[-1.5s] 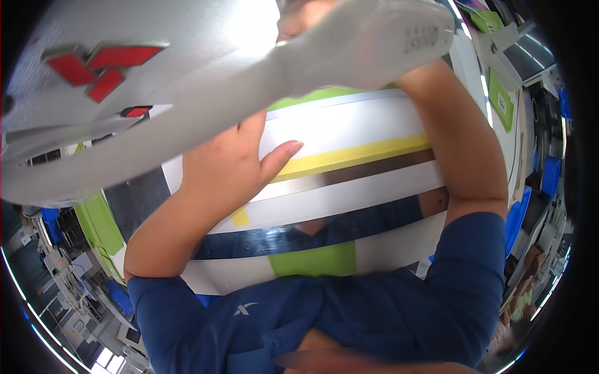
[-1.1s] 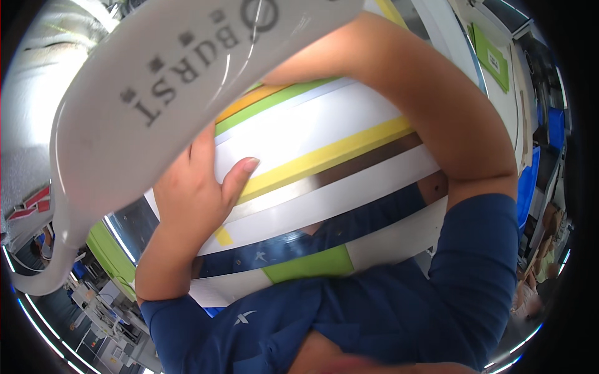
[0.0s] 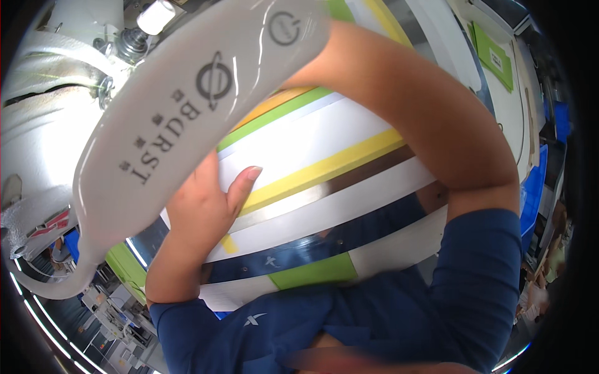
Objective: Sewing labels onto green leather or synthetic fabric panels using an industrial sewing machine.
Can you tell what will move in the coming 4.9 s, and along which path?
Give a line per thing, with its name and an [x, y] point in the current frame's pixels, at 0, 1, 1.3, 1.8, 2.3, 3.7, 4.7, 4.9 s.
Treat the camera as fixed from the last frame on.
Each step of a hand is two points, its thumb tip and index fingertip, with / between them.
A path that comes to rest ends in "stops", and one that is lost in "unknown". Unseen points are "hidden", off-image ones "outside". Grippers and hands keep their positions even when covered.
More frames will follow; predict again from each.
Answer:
green fabric panel: [265, 120] [265, 120] [265, 120] [265, 120] [265, 120] [265, 120] [272, 135] [273, 132]
small green patch with white label: hidden hidden [264, 87] [271, 85] hidden [274, 110] [278, 113] [273, 114]
left hand: [251, 169]/[215, 127] [324, 171]/[286, 112] [324, 167]/[288, 112] unknown
right hand: [213, 71]/[200, 74] [264, 72]/[259, 61] [257, 72]/[256, 65] [256, 49]/[245, 48] [263, 45]/[254, 41] [279, 95]/[241, 96] [341, 91]/[325, 66] [333, 88]/[320, 68]

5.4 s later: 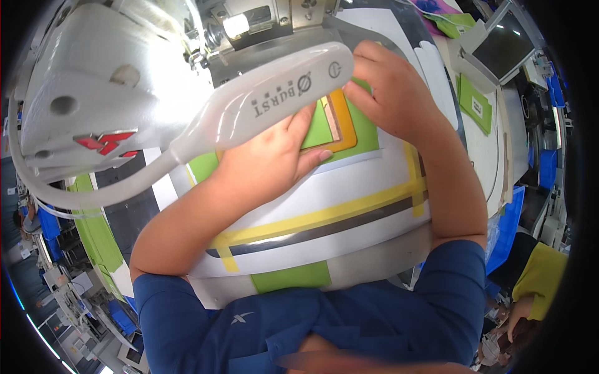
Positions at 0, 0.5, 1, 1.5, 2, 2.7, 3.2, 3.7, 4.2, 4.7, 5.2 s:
green fabric panel: [314, 129] [314, 143] [262, 133] [276, 135] [279, 132] [276, 133] [263, 132] [250, 139] [231, 156] [229, 158] [221, 157]
small green patch with white label: [316, 126] [323, 138] [273, 116] [291, 114] [297, 112] [292, 118] [276, 118] [254, 130] [232, 158] [218, 158] [215, 155]
left hand: [320, 155]/[312, 103] [330, 168]/[310, 108] [325, 161]/[312, 115] [324, 166]/[299, 119] [322, 188]/[290, 135] [311, 172]/[292, 134] [299, 185]/[280, 144] [266, 184]/[246, 141] [238, 194]/[217, 142] [230, 159]/[220, 139] [232, 160]/[227, 133]
right hand: [346, 84]/[338, 68] [342, 105]/[336, 91] [336, 125]/[341, 119] [337, 117]/[339, 114] [338, 121]/[326, 100] [337, 128]/[327, 101] [326, 127]/[324, 121] [294, 129]/[281, 112] [268, 144]/[260, 128] [265, 160]/[263, 136] [269, 205]/[279, 198]

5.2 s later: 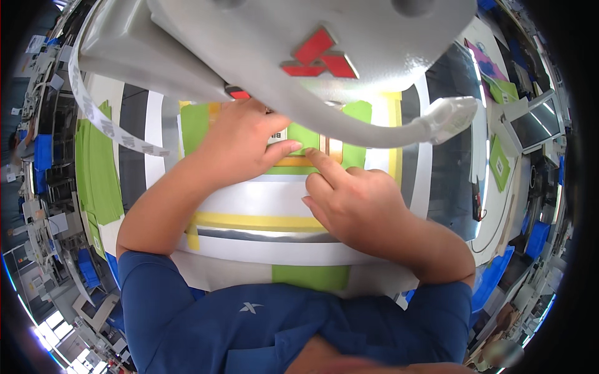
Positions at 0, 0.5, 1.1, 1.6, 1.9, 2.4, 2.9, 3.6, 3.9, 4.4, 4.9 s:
green fabric panel: [285, 138] [282, 136] [282, 133] [278, 120] [280, 108] [339, 64] [280, 126] [305, 92] [339, 93] [217, 103] [188, 117]
small green patch with white label: [277, 135] [272, 130] [273, 130] [266, 118] [263, 103] hidden hidden [305, 81] [342, 82] [220, 93] [181, 116]
left hand: [290, 145]/[292, 117] [281, 142]/[292, 104] [283, 141]/[296, 105] [280, 133]/[289, 98] [284, 110]/[275, 89] [271, 96]/[273, 73] [284, 108]/[271, 87] [225, 69]/[223, 55] [254, 74]/[251, 60] [157, 111]/[155, 96] [172, 107]/[165, 109]
right hand: [318, 199]/[332, 195] [330, 198]/[326, 185] [329, 199]/[326, 186] [319, 186]/[318, 179] [317, 171]/[315, 156] [330, 172]/[324, 119] [340, 184]/[337, 162] [341, 193]/[340, 169] [354, 192]/[354, 159] [356, 183]/[357, 166] [358, 179]/[360, 164]

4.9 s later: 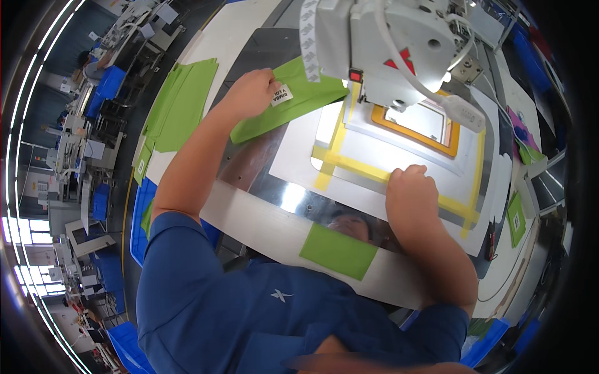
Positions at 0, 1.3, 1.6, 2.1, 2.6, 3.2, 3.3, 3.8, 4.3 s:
left hand: [277, 85]/[269, 84] [265, 126]/[262, 121] [406, 189]/[406, 175] [395, 201]/[403, 187] [389, 225]/[403, 211] [391, 224]/[408, 180] [393, 226]/[415, 181] [388, 220]/[416, 175] [384, 216]/[409, 167]
right hand: [400, 193]/[405, 182] [400, 192]/[406, 188] [496, 182]/[501, 189] [503, 201]/[505, 205] [481, 173]/[485, 169] [435, 165]/[431, 154] [433, 170]/[428, 156] [452, 148]/[451, 142] [449, 144]/[454, 149]

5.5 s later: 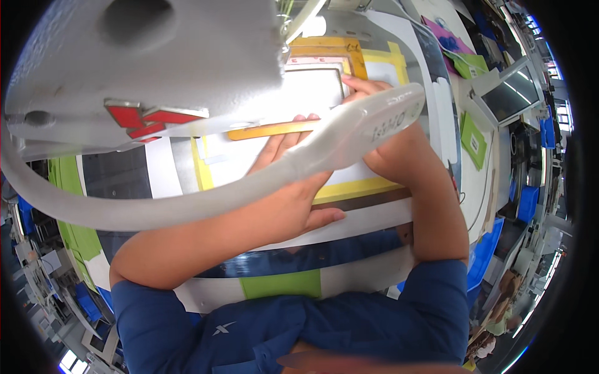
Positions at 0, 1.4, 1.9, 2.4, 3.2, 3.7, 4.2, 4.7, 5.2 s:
green fabric panel: [77, 229] [70, 205] [59, 198] [122, 177] [136, 173] [227, 137] [317, 116] [323, 130] [303, 73]
left hand: [339, 215]/[344, 146] [87, 192]/[82, 183] [67, 203]/[65, 188] [184, 232]/[152, 197] [187, 238]/[150, 197] [216, 217]/[181, 162] [243, 212]/[222, 147] [251, 229]/[231, 164] [256, 237]/[236, 172]
right hand: [354, 127]/[344, 111] [336, 149]/[330, 126] [333, 167]/[322, 135] [283, 207]/[266, 191] [258, 187]/[252, 169] [337, 167]/[344, 157] [383, 151]/[385, 139] [378, 166]/[382, 160] [377, 172]/[386, 172]

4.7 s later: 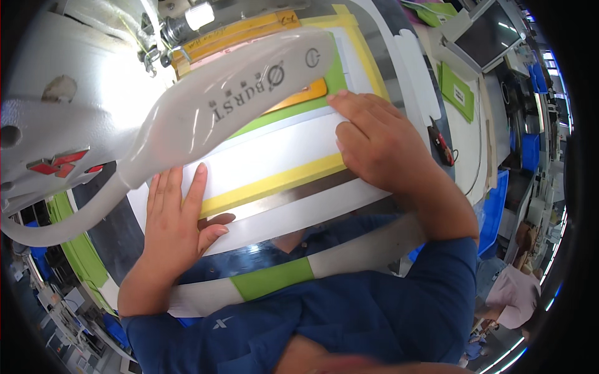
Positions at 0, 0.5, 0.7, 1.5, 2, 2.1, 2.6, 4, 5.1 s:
green fabric panel: [267, 114] [236, 62] [235, 60] [253, 97] [237, 90] [235, 87] [258, 89] [274, 120] hidden
small green patch with white label: [458, 93] [458, 93] [458, 93] [458, 93] [458, 93] [458, 93] [449, 84] [236, 99] hidden
left hand: [228, 228]/[197, 168] [235, 235]/[203, 175] [233, 234]/[200, 174] [235, 216]/[199, 155] [226, 212]/[181, 160] [220, 211]/[178, 161] [217, 184]/[190, 127] [247, 174]/[217, 131] [234, 181]/[216, 125]
right hand: [347, 138]/[350, 131] [348, 145]/[357, 144] [353, 135]/[362, 133] [354, 144]/[360, 138] [351, 143]/[357, 135] [350, 143]/[356, 133] [445, 78]/[450, 83] [252, 85]/[248, 75] [209, 101]/[201, 94]

